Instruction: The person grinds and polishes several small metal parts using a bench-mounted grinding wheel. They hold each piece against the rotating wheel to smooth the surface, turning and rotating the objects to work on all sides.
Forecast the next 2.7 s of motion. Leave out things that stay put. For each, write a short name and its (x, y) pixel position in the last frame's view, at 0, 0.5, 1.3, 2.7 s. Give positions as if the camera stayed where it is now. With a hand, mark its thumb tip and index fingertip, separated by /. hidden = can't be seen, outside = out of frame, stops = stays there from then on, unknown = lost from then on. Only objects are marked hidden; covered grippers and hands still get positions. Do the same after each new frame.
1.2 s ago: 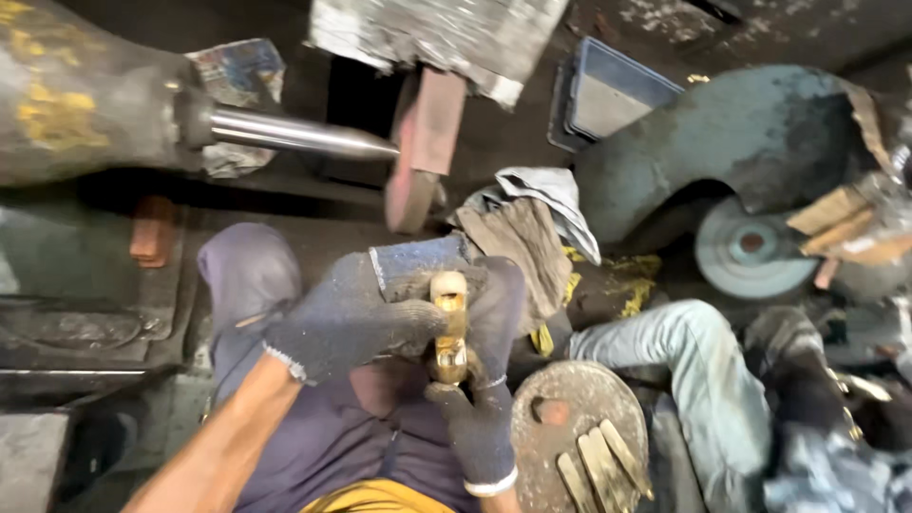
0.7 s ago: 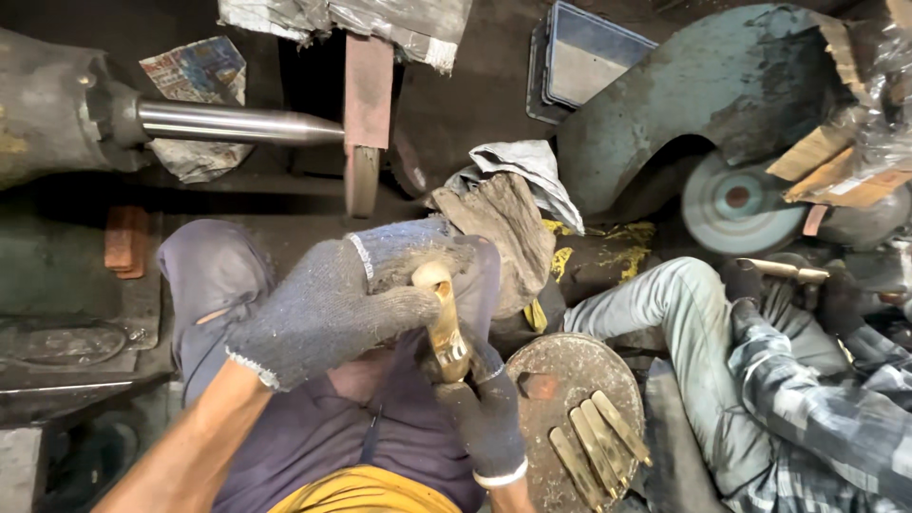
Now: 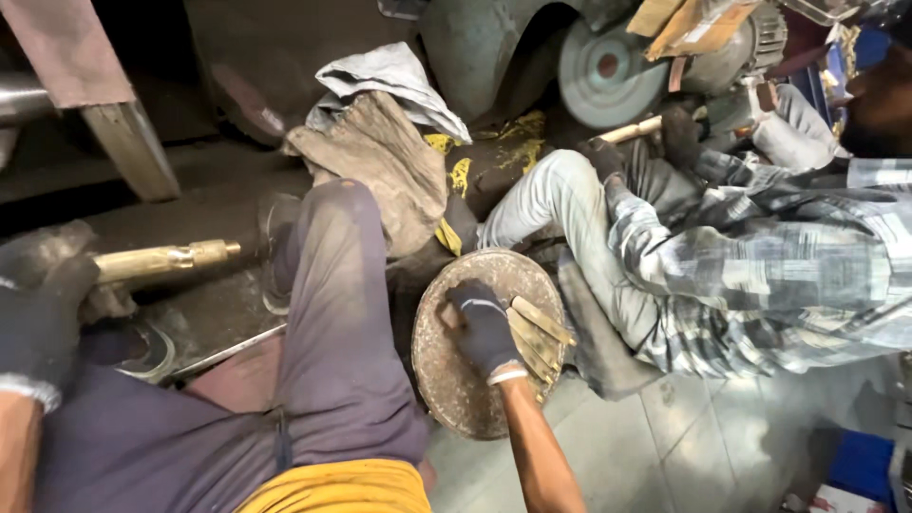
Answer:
brass handle piece: (160, 259) (186, 236) (150, 225) (153, 248)
orange-brown polishing compound block: (450, 316) (293, 279) (166, 238) (437, 333)
loose worn glove pad: (60, 259) (100, 257) (85, 230) (26, 269)
left hand: (90, 258)/(95, 256) (112, 244)/(118, 226) (119, 238)/(107, 204) (76, 298)/(67, 250)
right hand: (441, 321)/(444, 291) (320, 286)/(317, 250) (212, 246)/(200, 231) (231, 232)/(209, 206)

